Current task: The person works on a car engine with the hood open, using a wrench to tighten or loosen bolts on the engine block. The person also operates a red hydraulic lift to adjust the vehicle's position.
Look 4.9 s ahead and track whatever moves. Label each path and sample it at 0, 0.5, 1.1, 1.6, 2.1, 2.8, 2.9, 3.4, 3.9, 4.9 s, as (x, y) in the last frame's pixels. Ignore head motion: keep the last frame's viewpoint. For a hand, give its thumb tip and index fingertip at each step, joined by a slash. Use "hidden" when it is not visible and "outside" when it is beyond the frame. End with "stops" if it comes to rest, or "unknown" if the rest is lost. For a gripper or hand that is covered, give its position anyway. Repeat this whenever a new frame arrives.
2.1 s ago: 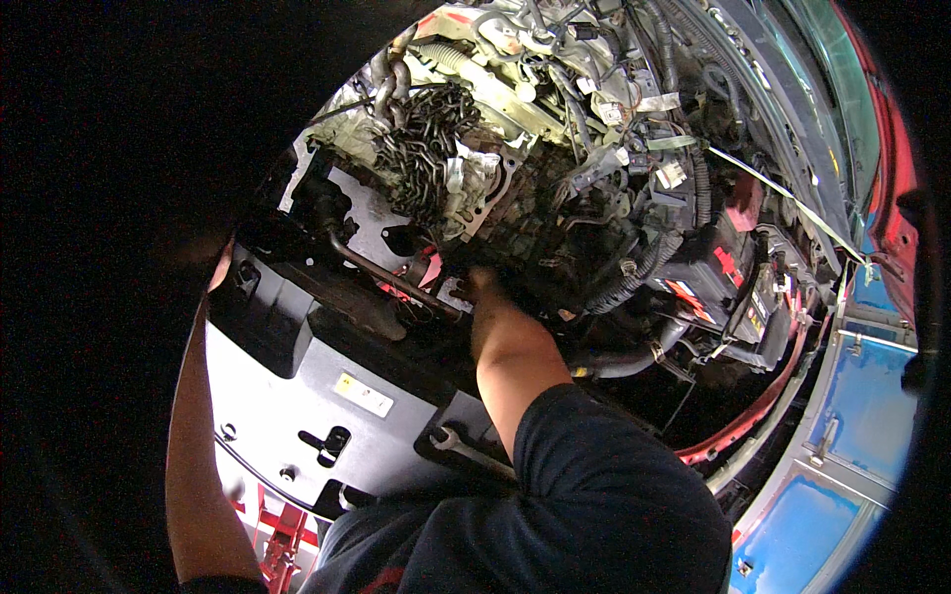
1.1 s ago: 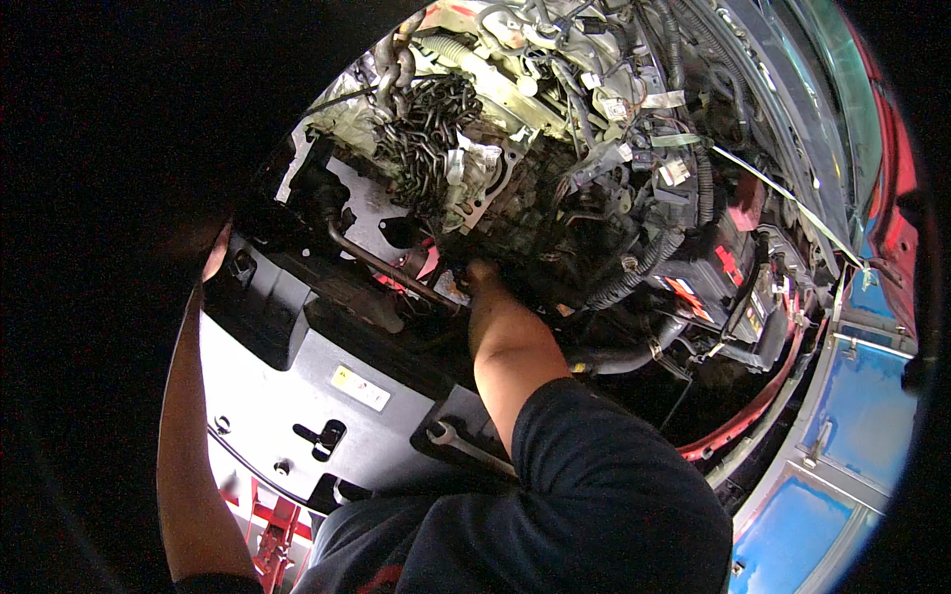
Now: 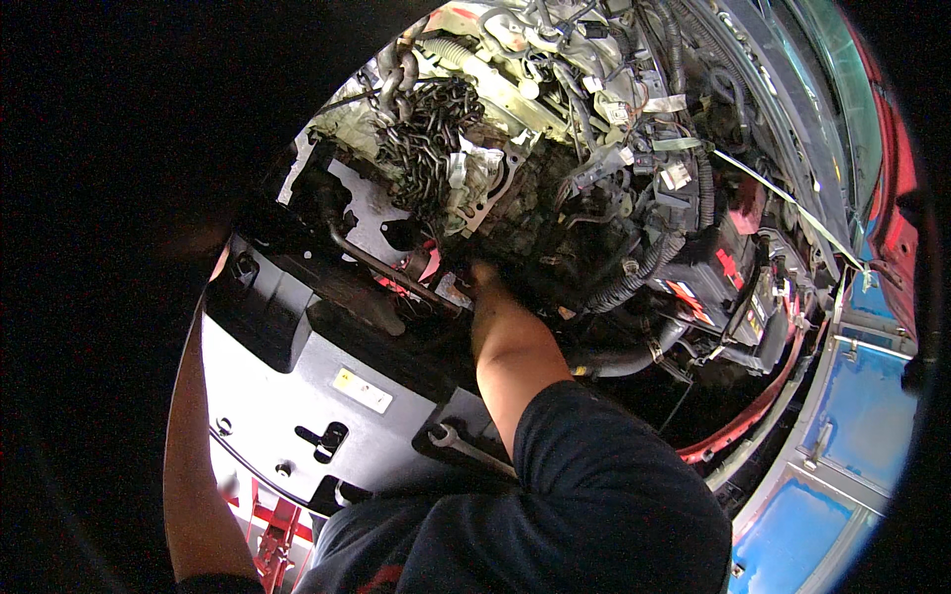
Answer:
silver combination wrench: (477, 454) (477, 454) (477, 454) (477, 454) (477, 454) (477, 454) (477, 454) (477, 454) (491, 459) (558, 411)
left hand: (228, 206)/(225, 207) (228, 208)/(227, 205) (225, 207)/(227, 197) (223, 207)/(226, 195) (223, 209)/(224, 199) (224, 209)/(227, 195) (225, 208)/(227, 196) (222, 220)/(226, 202) (226, 270)/(234, 251) (507, 580)/(508, 544)
right hand: (467, 258)/(464, 260) (469, 260)/(466, 259) (472, 256)/(468, 257) (470, 252)/(465, 254) (470, 256)/(465, 257) (469, 254)/(464, 258) (468, 254)/(463, 258) (468, 266)/(477, 263) (537, 549)/(553, 527) (592, 584)/(595, 556)

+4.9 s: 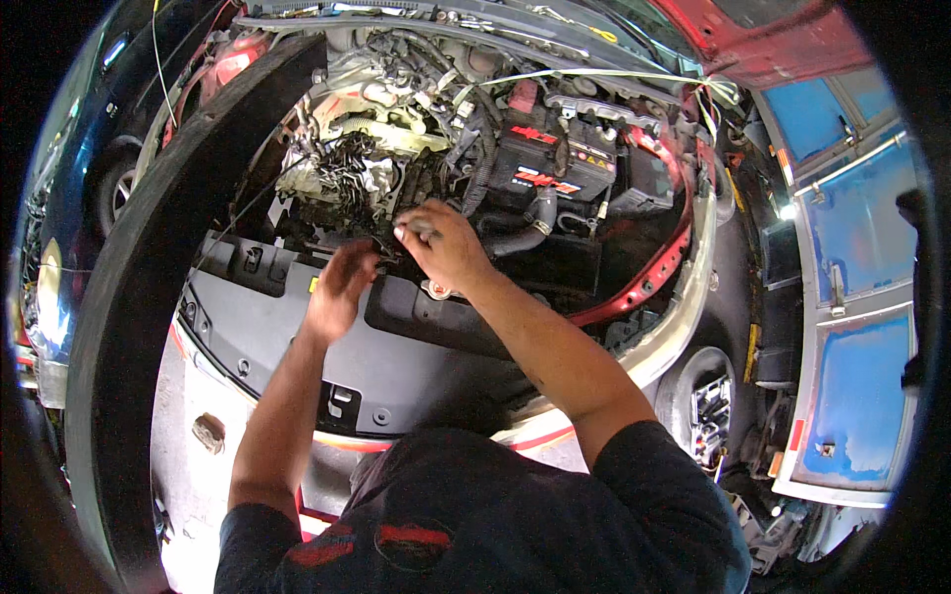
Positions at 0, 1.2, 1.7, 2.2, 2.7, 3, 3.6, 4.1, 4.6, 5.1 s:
silver combination wrench: (419, 229) (409, 213) hidden hidden hidden hidden hidden hidden hidden (402, 209)
left hand: (368, 269)/(366, 249) (233, 256)/(226, 252) (231, 279)/(223, 267) (232, 267)/(225, 264) (231, 259)/(224, 258) (232, 261)/(226, 260) (231, 256)/(226, 253) (234, 242)/(234, 243) (236, 236)/(235, 237) (293, 199)/(298, 199)
right hand: (399, 230)/(405, 226) (392, 211)/(386, 211) (405, 234)/(410, 237) (413, 254)/(416, 258) (415, 250)/(420, 251) (412, 251)/(420, 253) (413, 249)/(420, 248) (415, 237)/(420, 238) (416, 238)/(420, 240) (410, 189)/(410, 189)

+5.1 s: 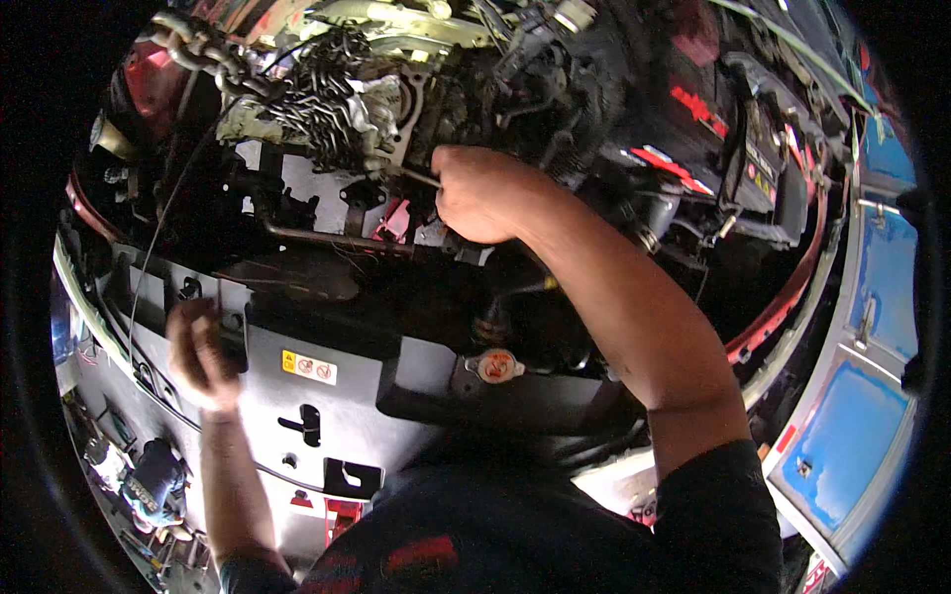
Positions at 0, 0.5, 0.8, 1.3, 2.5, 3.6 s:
silver combination wrench: (421, 177) (437, 193) hidden hidden hidden hidden
left hand: (199, 312)/(211, 284) (414, 200)/(407, 204) (405, 214)/(404, 210) (411, 210)/(409, 206) (421, 198)/(417, 194) (390, 219)/(387, 215)
right hand: (447, 206)/(445, 197) (654, 395)/(683, 367) (641, 408)/(671, 388) (649, 392)/(668, 375) (655, 385)/(666, 371) (659, 441)/(674, 431)

